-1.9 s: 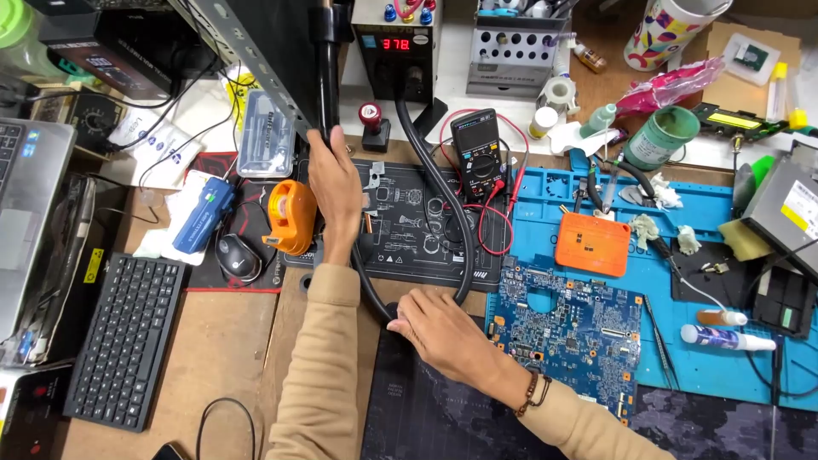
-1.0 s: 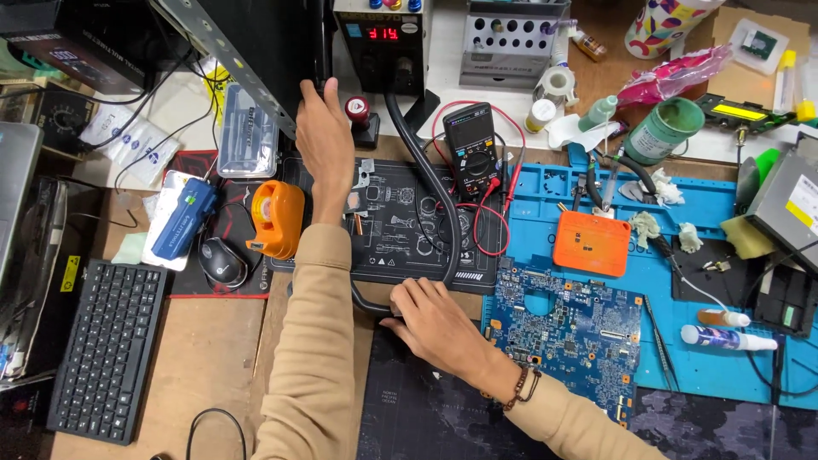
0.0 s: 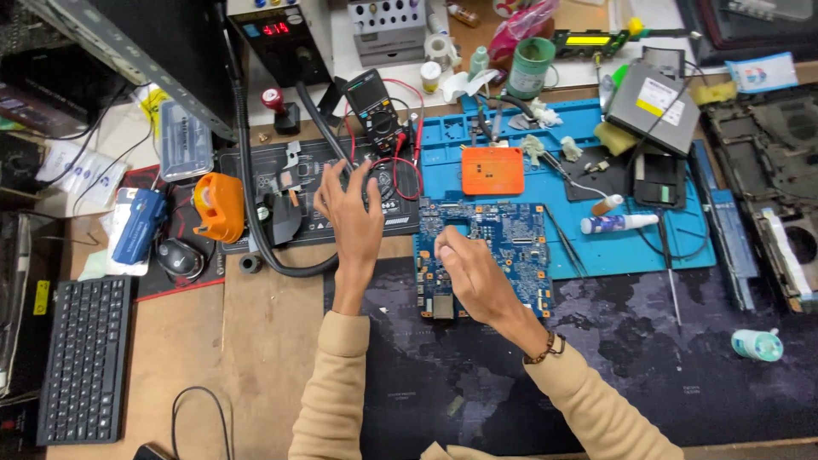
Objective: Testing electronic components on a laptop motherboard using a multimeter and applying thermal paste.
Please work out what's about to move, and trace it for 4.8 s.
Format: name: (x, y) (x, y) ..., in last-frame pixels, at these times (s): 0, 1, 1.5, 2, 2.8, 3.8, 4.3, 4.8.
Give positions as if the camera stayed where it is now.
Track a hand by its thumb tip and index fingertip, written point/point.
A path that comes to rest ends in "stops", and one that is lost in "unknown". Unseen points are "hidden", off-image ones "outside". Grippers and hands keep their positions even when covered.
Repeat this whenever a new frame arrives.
small white and purple spray bottle: (617, 224) (628, 224) (612, 228) (559, 240) (491, 230) (444, 135) (415, 55) (411, 52)
left hand: (372, 180)/(369, 165) (599, 233)/(604, 219) (580, 233)/(590, 220) (552, 264)/(574, 218) (507, 242)/(520, 205) (450, 170)/(428, 131) (432, 151)/(425, 131) (432, 155)/(427, 139)
right hand: (447, 245)/(437, 262) (646, 245)/(662, 241) (674, 243)/(668, 226) (595, 235)/(592, 223) (504, 240)/(502, 208) (448, 126)/(453, 105) (415, 54)/(410, 30) (410, 50)/(416, 26)

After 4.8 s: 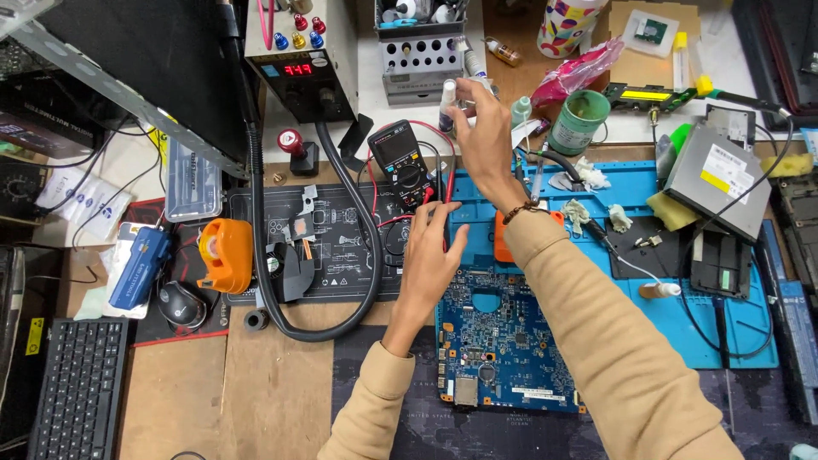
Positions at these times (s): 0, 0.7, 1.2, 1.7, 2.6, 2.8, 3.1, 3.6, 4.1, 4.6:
red multimeter probe: (450, 181) (450, 181) (450, 181) (453, 175) (455, 176) (450, 165) (439, 163) (467, 240) (475, 330) (497, 358)
black multimeter probe: (440, 179) (440, 179) (440, 179) (440, 179) (451, 182) (443, 173) (432, 167) (457, 242) (464, 330) (412, 360)
left hand: (465, 227)/(459, 205) (431, 293)/(443, 279) (429, 263)/(436, 252) (419, 262)/(432, 255) (417, 265)/(432, 257) (419, 264)/(432, 257) (418, 264)/(431, 257) (393, 280)/(406, 268) (408, 327)/(421, 314) (400, 358)/(414, 344)
right hand: (447, 105)/(455, 80) (537, 294)/(527, 309) (454, 212)/(464, 202) (440, 202)/(463, 166) (455, 173)/(453, 198) (441, 172)/(444, 181) (434, 172)/(427, 173) (486, 243)/(464, 240) (470, 351)/(458, 343) (488, 384)/(481, 371)

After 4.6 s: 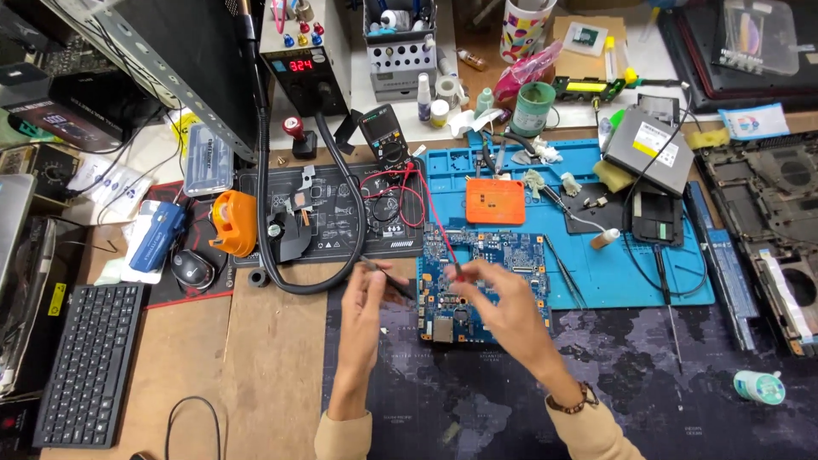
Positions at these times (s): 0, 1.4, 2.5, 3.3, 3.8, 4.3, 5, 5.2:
red multimeter probe: (459, 272) (501, 281) (500, 280) (500, 276) (498, 276) (494, 272) stops
black multimeter probe: (390, 280) (427, 265) (435, 270) (435, 272) (435, 271) (401, 231) stops
left hand: (379, 272)/(391, 263) (441, 266)/(441, 264) (446, 270)/(447, 269) (449, 274)/(450, 273) (451, 274)/(451, 272) (406, 230)/(411, 231) (413, 229)/(415, 228) (413, 228)/(415, 227)
right hand: (451, 287)/(446, 280) (491, 284)/(490, 280) (489, 284)/(488, 280) (489, 276)/(487, 275) stops

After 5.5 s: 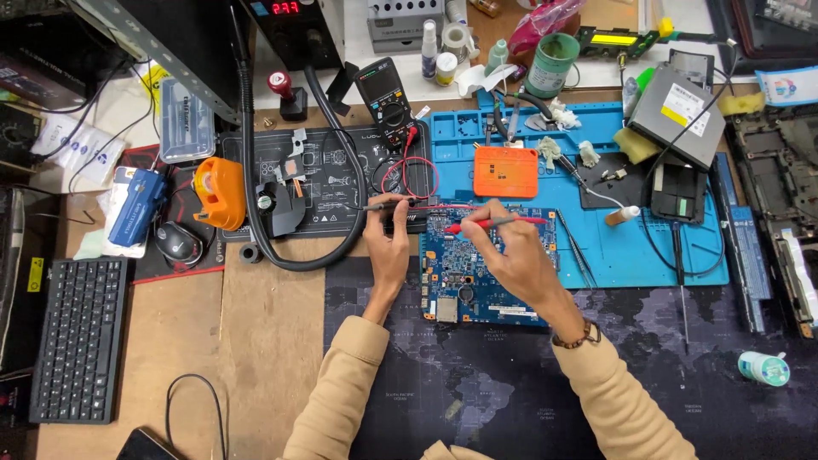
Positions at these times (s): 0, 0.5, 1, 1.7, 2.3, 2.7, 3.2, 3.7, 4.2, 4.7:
red multimeter probe: (476, 225) (472, 234) (423, 142) (393, 109) (388, 105) (395, 112) (490, 216) (518, 259) (509, 271) (508, 271)
black multimeter probe: (391, 204) (389, 237) (381, 236) (332, 70) (340, 73) (341, 77) (405, 210) (402, 253) stops
left hand: (401, 201)/(404, 200) (396, 235)/(399, 232) (394, 235)/(399, 232) (344, 77)/(360, 61) (350, 83)/(365, 65) (350, 82)/(375, 88) (405, 202)/(419, 201) (411, 256)/(419, 250) (412, 257)/(418, 255) (411, 258)/(417, 256)
right hand: (462, 226)/(463, 229) (457, 237)/(454, 233) (414, 142)/(409, 150) (385, 114)/(388, 112) (398, 108)/(390, 112) (396, 116)/(390, 119) (522, 178)/(484, 201) (507, 261)/(502, 251) (496, 272)/(495, 266) (495, 273)/(491, 267)

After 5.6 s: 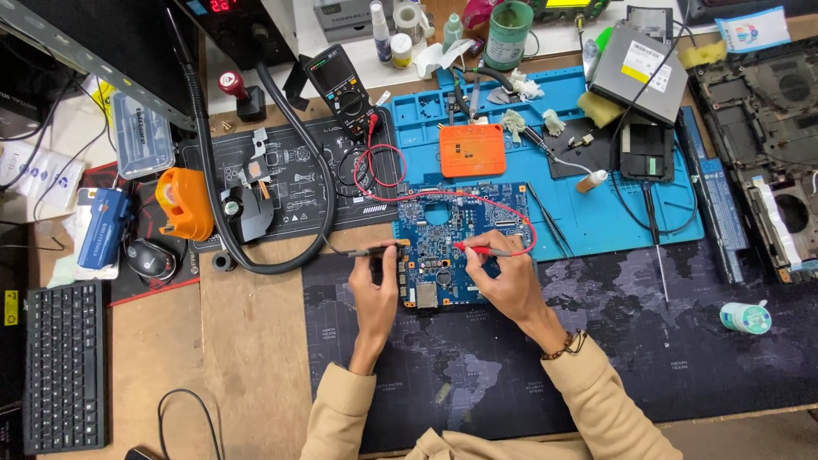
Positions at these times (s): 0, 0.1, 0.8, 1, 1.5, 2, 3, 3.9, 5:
red multimeter probe: (482, 250) (481, 251) (480, 251) (479, 251) (479, 253) (506, 235) (511, 235) (510, 235) (441, 194)
black multimeter probe: (377, 250) (398, 258) (412, 256) (411, 256) (413, 260) (423, 248) (447, 228) (448, 229) (373, 240)
left hand: (389, 249)/(397, 245) (414, 256)/(418, 251) (431, 256)/(432, 251) (429, 255)/(432, 250) (433, 256)/(436, 250) (442, 246)/(445, 241) (465, 229)/(468, 226) (466, 230)/(467, 229) (387, 239)/(392, 237)
right hand: (467, 251)/(464, 247) (467, 253)/(463, 248) (467, 254)/(461, 249) (468, 254)/(461, 249) (464, 255)/(457, 251) (497, 236)/(491, 232) (496, 235)/(494, 229) (496, 235)/(494, 233) (429, 198)/(424, 195)

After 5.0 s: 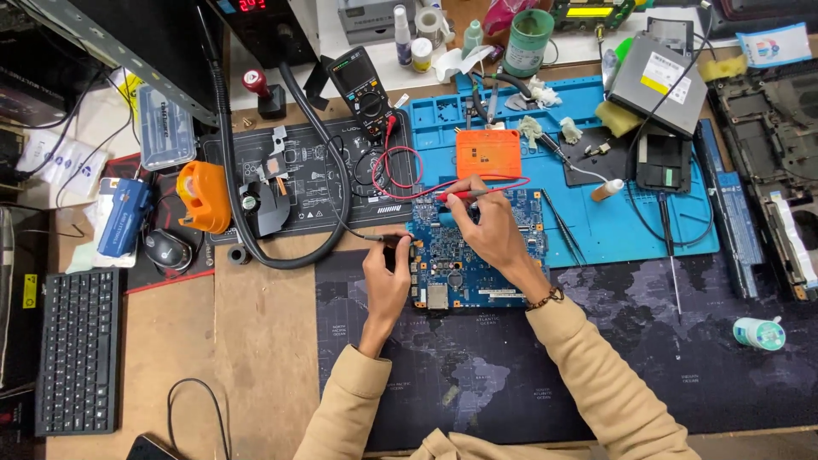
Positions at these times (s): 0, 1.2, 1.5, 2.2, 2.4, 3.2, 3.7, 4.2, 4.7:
red multimeter probe: (460, 195) (459, 197) (462, 210) (460, 211) (460, 210) (460, 221) (480, 275) stops
black multimeter probe: (390, 239) (387, 239) (388, 236) (394, 235) (394, 234) (396, 234) (416, 262) stops
left hand: (404, 238)/(409, 236) (402, 238)/(406, 237) (403, 234)/(408, 231) (414, 229)/(419, 226) (411, 229)/(417, 226) (411, 229)/(417, 226) (432, 261)/(433, 259) stops
right hand: (448, 200)/(443, 196) (450, 204)/(444, 201) (449, 213)/(445, 211) (448, 212)/(445, 213) (450, 213)/(445, 215) (449, 225)/(444, 223) (470, 278)/(468, 275) stops

